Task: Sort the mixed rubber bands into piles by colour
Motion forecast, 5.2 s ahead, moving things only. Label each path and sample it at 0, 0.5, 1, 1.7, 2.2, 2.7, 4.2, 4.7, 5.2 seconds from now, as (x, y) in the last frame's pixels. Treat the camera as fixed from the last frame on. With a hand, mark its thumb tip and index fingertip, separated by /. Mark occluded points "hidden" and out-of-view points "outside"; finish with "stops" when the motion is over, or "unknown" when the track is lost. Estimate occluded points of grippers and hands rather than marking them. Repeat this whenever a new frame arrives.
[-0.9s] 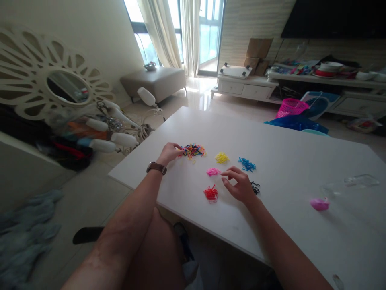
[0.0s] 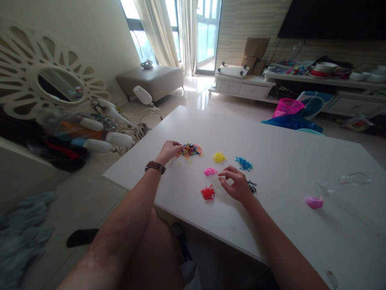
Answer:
left hand: (185, 147)/(183, 149) (183, 149)/(181, 151) (178, 157)/(176, 156) (177, 154)/(176, 153) (174, 153)/(177, 151) unknown
right hand: (221, 178)/(218, 178) (220, 178)/(218, 180) (220, 178)/(219, 182) (220, 178)/(219, 182) (220, 178)/(220, 183) (220, 178)/(220, 184) (222, 171)/(221, 173) (226, 168)/(226, 170) (228, 167)/(228, 169)

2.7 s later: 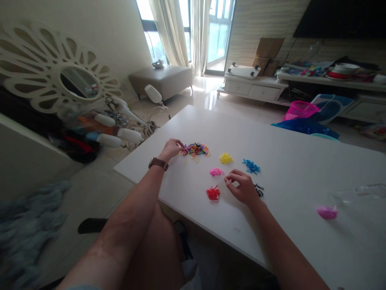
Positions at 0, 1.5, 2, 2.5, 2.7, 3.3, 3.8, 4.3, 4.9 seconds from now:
blue rubber band: hidden (225, 171) (225, 167) (224, 164) (225, 166) (224, 166) (255, 165) hidden hidden
right hand: (226, 179)/(226, 184) (228, 172)/(227, 173) (233, 169)/(233, 171) (235, 168)/(235, 170) (233, 168)/(234, 171) (229, 171)/(229, 166) (253, 162)/(254, 164) (232, 171)/(228, 167) (231, 172)/(228, 173)

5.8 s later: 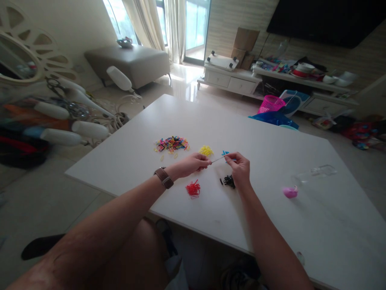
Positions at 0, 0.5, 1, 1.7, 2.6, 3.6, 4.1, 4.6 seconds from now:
black rubber band: (217, 160) (234, 165) (229, 166) hidden hidden hidden hidden hidden
left hand: (216, 165)/(209, 168) (203, 162)/(207, 160) (206, 161)/(211, 157) (197, 150)/(199, 147) (186, 159)/(188, 159) (176, 144)/(176, 143) (177, 147)/(179, 146) (177, 143)/(178, 142)
right hand: (223, 157)/(223, 158) (235, 161)/(235, 165) (231, 165)/(229, 169) (214, 165)/(211, 167) (208, 169)/(204, 169) (209, 170)/(205, 170) stops

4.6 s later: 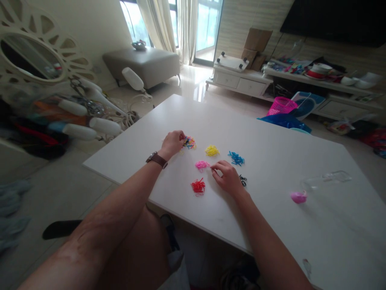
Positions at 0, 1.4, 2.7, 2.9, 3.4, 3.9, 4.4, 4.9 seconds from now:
left hand: (184, 141)/(185, 140) (189, 147)/(192, 148) (181, 136)/(178, 135) (180, 133)/(175, 134) (180, 152)/(177, 150) (179, 153)/(177, 152) (195, 156)/(193, 156) (207, 165)/(206, 166)

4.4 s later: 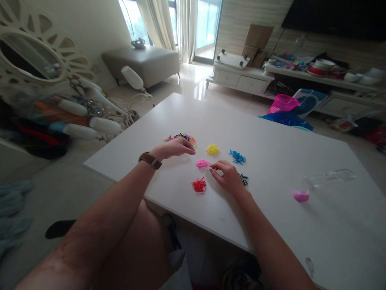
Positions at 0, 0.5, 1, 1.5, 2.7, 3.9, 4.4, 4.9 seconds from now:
pink rubber band: hidden (209, 165) (210, 164) (211, 161) (211, 163) (201, 163) hidden hidden
left hand: (196, 154)/(194, 155) (208, 164)/(207, 165) (208, 163)/(207, 166) (204, 159)/(202, 161) (207, 163)/(206, 165) (201, 162)/(200, 163) (208, 147)/(210, 156) (222, 152)/(217, 167)
right hand: (212, 169)/(210, 170) (210, 168)/(210, 168) (214, 164)/(214, 167) (221, 160)/(221, 164) (214, 163)/(214, 163) (220, 161)/(220, 164) (219, 162)/(219, 165) (213, 166)/(211, 165)

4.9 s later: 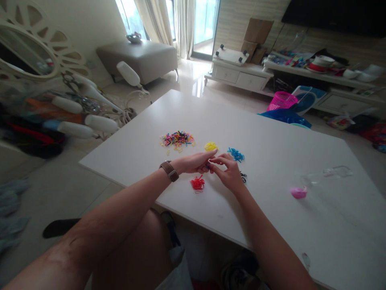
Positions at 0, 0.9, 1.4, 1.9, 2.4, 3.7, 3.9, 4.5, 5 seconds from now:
blue rubber band: hidden (216, 158) (216, 158) (216, 158) (215, 157) (240, 156) hidden hidden hidden
red rubber band: hidden hidden hidden hidden hidden hidden hidden (212, 160) (218, 155)
left hand: (220, 150)/(215, 165) (215, 158)/(212, 159) (213, 158)/(213, 158) (213, 157)/(213, 157) (212, 156)/(212, 157) (203, 145)/(208, 143) (205, 146)/(210, 143) (214, 151)/(217, 151) (217, 156)/(216, 155)
right hand: (211, 164)/(209, 163) (218, 158)/(217, 161) (219, 158)/(219, 161) (217, 159)/(217, 161) (218, 159)/(219, 162) (241, 151)/(241, 154) (229, 154)/(228, 154) (214, 163)/(210, 163) (220, 157)/(219, 155)

